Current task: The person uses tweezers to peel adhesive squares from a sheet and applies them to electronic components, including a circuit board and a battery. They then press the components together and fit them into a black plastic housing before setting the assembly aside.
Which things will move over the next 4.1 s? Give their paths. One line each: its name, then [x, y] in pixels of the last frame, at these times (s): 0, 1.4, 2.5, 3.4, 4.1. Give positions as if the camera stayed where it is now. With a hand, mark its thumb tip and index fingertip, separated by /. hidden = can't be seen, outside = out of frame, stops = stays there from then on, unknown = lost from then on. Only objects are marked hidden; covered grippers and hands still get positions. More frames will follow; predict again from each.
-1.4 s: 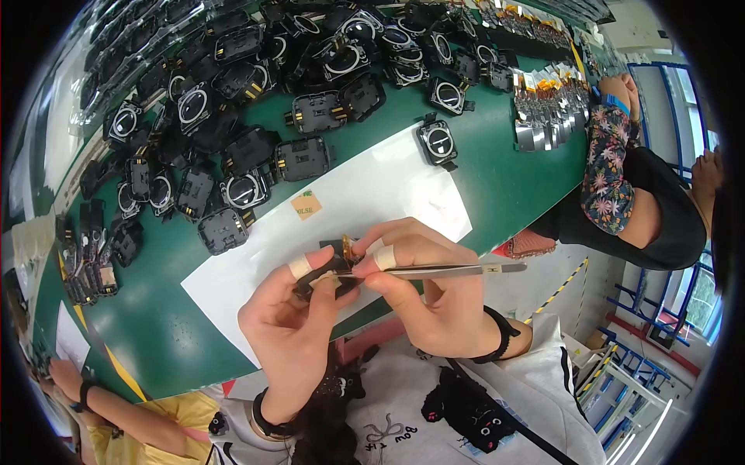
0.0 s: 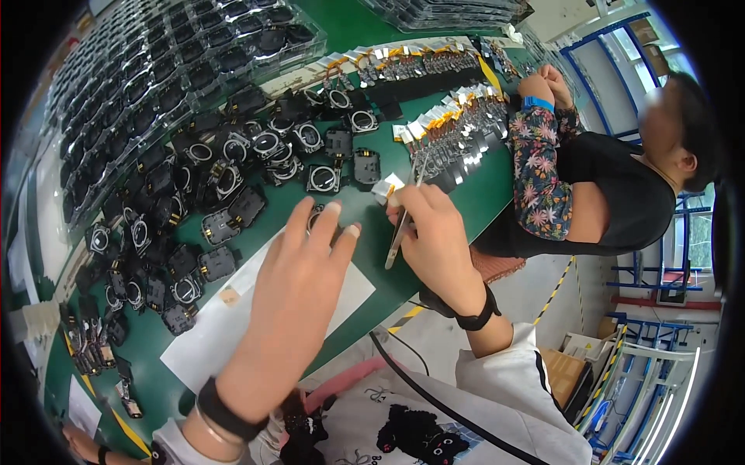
metal tweezers: [399, 232] [285, 327] [293, 261] [298, 315] [293, 313]
black plastic housing: [322, 221] [231, 358] [234, 343] [224, 341] [227, 340]
circuit board with battery and screen: [393, 195] [266, 341] [272, 327] [257, 322] [260, 320]
tan adhesive square: [229, 295] [229, 295] [229, 295] [233, 346] [233, 346]
left hand: [316, 265]/[349, 229] [255, 361]/[247, 335] [243, 344]/[229, 308] [237, 341]/[232, 324] [242, 340]/[233, 321]
right hand: [406, 214]/[403, 204] [269, 351]/[259, 324] [263, 268]/[257, 275] [265, 328]/[267, 324] [265, 323]/[265, 319]

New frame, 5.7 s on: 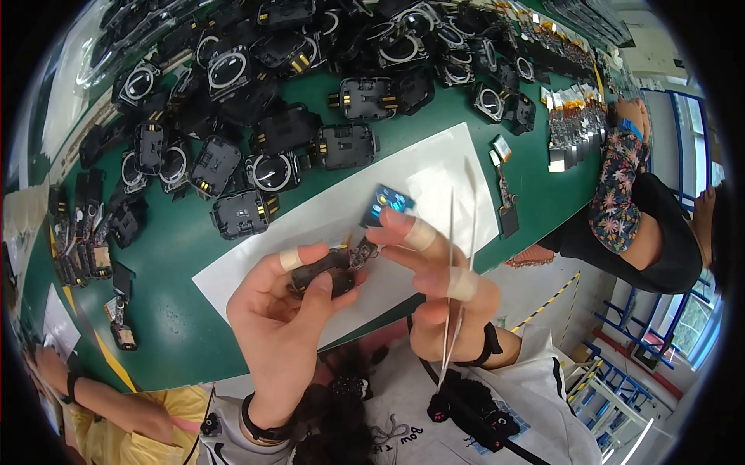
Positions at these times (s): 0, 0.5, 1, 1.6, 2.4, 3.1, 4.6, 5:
metal tweezers: [456, 285] [464, 297] [468, 304] [470, 262] [451, 260] [423, 285] [505, 222] [491, 218]
black plastic housing: [322, 276] [321, 275] [319, 275] [321, 276] [328, 273] [322, 270] [202, 329] [141, 332]
circuit board with battery and screen: [367, 246] [360, 244] [363, 242] [370, 236] [380, 243] [375, 240] [222, 293] [144, 304]
tan adhesive square: [470, 174] [545, 213] [533, 216] [380, 253] [352, 299] [329, 283] [209, 325] [147, 329]
left hand: [325, 275]/[322, 243] [324, 275]/[317, 247] [320, 275]/[313, 253] [326, 271]/[317, 249] [330, 282]/[323, 251] [322, 282]/[318, 248] [225, 337]/[190, 303] [161, 342]/[129, 338]
right hand: [429, 320]/[421, 273] [405, 324]/[410, 292] [418, 352]/[407, 315] [454, 285]/[454, 261] [429, 279]/[450, 239] [385, 292]/[430, 270] [504, 215]/[505, 204] [479, 208]/[485, 201]

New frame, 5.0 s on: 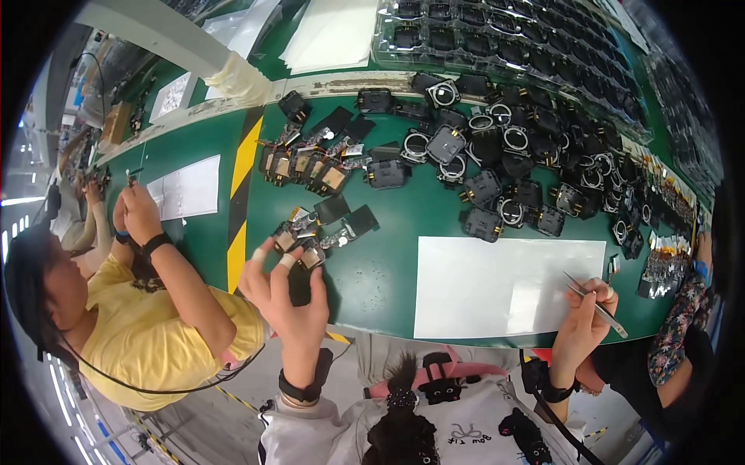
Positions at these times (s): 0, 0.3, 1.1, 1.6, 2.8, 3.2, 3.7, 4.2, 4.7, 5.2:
metal tweezers: [595, 305] [592, 307] [592, 317] [552, 325] outside [316, 35] [334, 46] hidden hidden hidden
black plastic housing: [309, 255] [305, 252] [299, 281] [287, 274] stops
circuit board with battery and screen: [340, 237] [336, 238] [321, 259] [308, 251] stops
white backing sheet: [512, 287] [512, 287] [512, 287] [508, 285] outside [339, 14] [343, 19] stops
tan adhesive square: [310, 257] [304, 254] hidden hidden [286, 278] stops
left hand: [314, 274]/[297, 251] [316, 263]/[294, 240] [304, 285]/[286, 262] [295, 269]/[261, 251] [420, 336]/[433, 316] [327, 299]/[337, 293] [329, 300]/[339, 295] [334, 298]/[345, 295] [171, 217]/[173, 214] [165, 189]/[163, 190]
right hand: [591, 295]/[595, 292] [586, 296]/[592, 294] [577, 303]/[589, 307] [530, 345]/[545, 327] outside [317, 45]/[319, 39] [332, 62]/[339, 53] [327, 34]/[345, 32] [296, 36]/[332, 26] unknown

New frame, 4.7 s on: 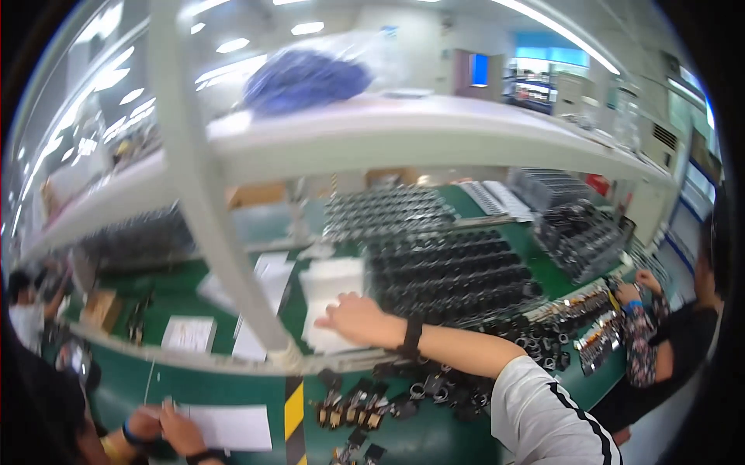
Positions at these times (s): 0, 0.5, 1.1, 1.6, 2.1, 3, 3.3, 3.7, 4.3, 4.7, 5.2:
metal tweezers: hidden hidden hidden hidden hidden [564, 392] [558, 415] [556, 410] [548, 425] hidden hidden
black plastic housing: [464, 413] [464, 413] [464, 413] [464, 413] [464, 413] [493, 423] [512, 430] [501, 434] [503, 438] stops
circuit board with battery and screen: [555, 392] [555, 392] [555, 392] [555, 392] [555, 392] [561, 394] [532, 413] [532, 410] [519, 424] [515, 413] [523, 424]
sheet of tan 3M adhesive squares: hidden [621, 120] [571, 123] [532, 343] [470, 445] stops
left hand: [191, 441]/[191, 438] [172, 411]/[168, 410] outside outside outside/[505, 445] [493, 433]/[495, 408] [517, 437]/[516, 416] [506, 435]/[505, 424] [503, 441]/[503, 427] stops
right hand: [321, 325]/[339, 316] [544, 223]/[555, 234] [600, 135]/[595, 131] [623, 362]/[618, 361] [559, 418]/[554, 409] [559, 400]/[562, 394] [534, 423]/[539, 407] [531, 419]/[534, 407] [525, 432]/[527, 418] [527, 420]/[529, 410] [519, 429]/[521, 421]

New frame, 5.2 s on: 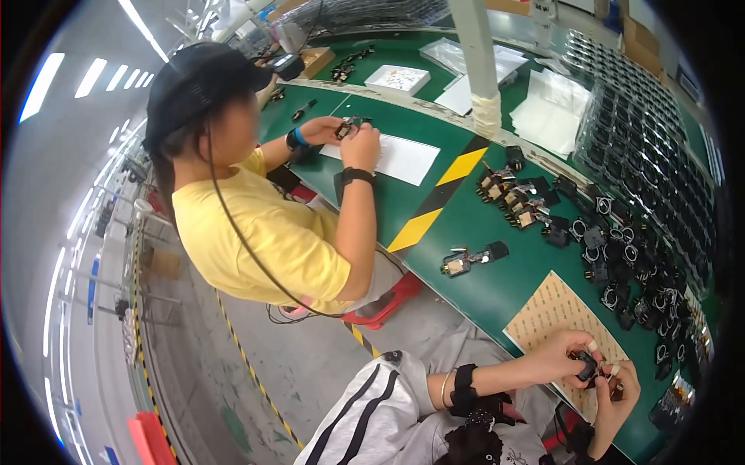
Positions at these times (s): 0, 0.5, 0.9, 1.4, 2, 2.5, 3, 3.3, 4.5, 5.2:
metal tweezers: hidden hidden hidden [591, 399] [585, 390] [614, 376] [631, 399] [618, 400] [651, 379] [654, 375]
black plastic housing: [583, 365] [581, 368] [572, 361] [575, 359] [570, 355] [567, 353] [566, 352] [573, 352] [618, 343] [618, 344]
circuit board with battery and screen: [608, 377] [605, 380] [597, 384] [595, 367] [592, 362] [593, 364] [584, 367] [590, 368] [634, 348] [634, 350]
left hand: [584, 367]/[595, 359] [578, 370]/[593, 363] [566, 371]/[591, 353] [574, 366]/[593, 352] [573, 356]/[587, 347] [572, 354]/[583, 347] [571, 351]/[581, 345] [580, 348]/[588, 343] [624, 343]/[628, 332] [625, 344]/[629, 334]
right hand: [600, 378]/[609, 373] [601, 384]/[607, 379] [593, 381]/[606, 372] [589, 389]/[602, 375] [588, 389]/[599, 370] [601, 381]/[609, 369] [640, 402]/[630, 393] [608, 393]/[620, 393] [645, 376]/[649, 372] [645, 372]/[649, 369]

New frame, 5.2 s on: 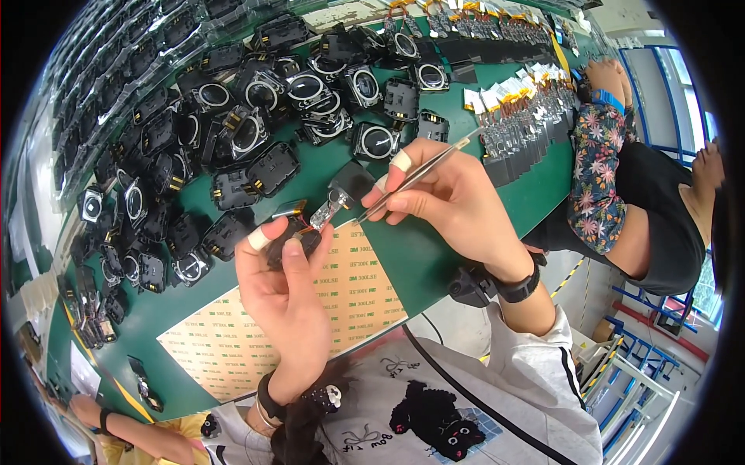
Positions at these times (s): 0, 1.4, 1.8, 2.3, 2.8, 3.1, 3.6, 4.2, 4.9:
metal tweezers: [419, 176] [453, 249] [445, 238] [446, 243] [427, 221] [425, 225] [422, 197] [448, 244] [430, 282]
black plastic housing: [292, 245] [300, 272] [300, 271] [300, 271] [303, 270] [304, 271] [306, 267] [320, 284] [307, 309]
circuit board with battery and screen: [327, 210] [334, 238] [337, 238] [337, 239] [339, 239] [341, 239] [343, 234] [370, 257] [350, 276]
tan adhesive square: hidden hidden hidden hidden [357, 264] [357, 264] [360, 259] [332, 331] [305, 320]
left hand: [292, 243]/[284, 221] [302, 271]/[292, 254] [302, 271]/[291, 254] [304, 271]/[293, 254] [307, 270]/[296, 254] [308, 270]/[297, 252] [309, 265]/[298, 248] [324, 285]/[305, 254] [313, 323]/[296, 280]
right hand: [392, 197]/[394, 184] [415, 256]/[426, 266] [415, 245]/[430, 251] [404, 263]/[414, 247] [393, 251]/[396, 238] [395, 250]/[397, 239] [394, 235]/[402, 218] [433, 247]/[445, 218] [375, 306]/[399, 276]

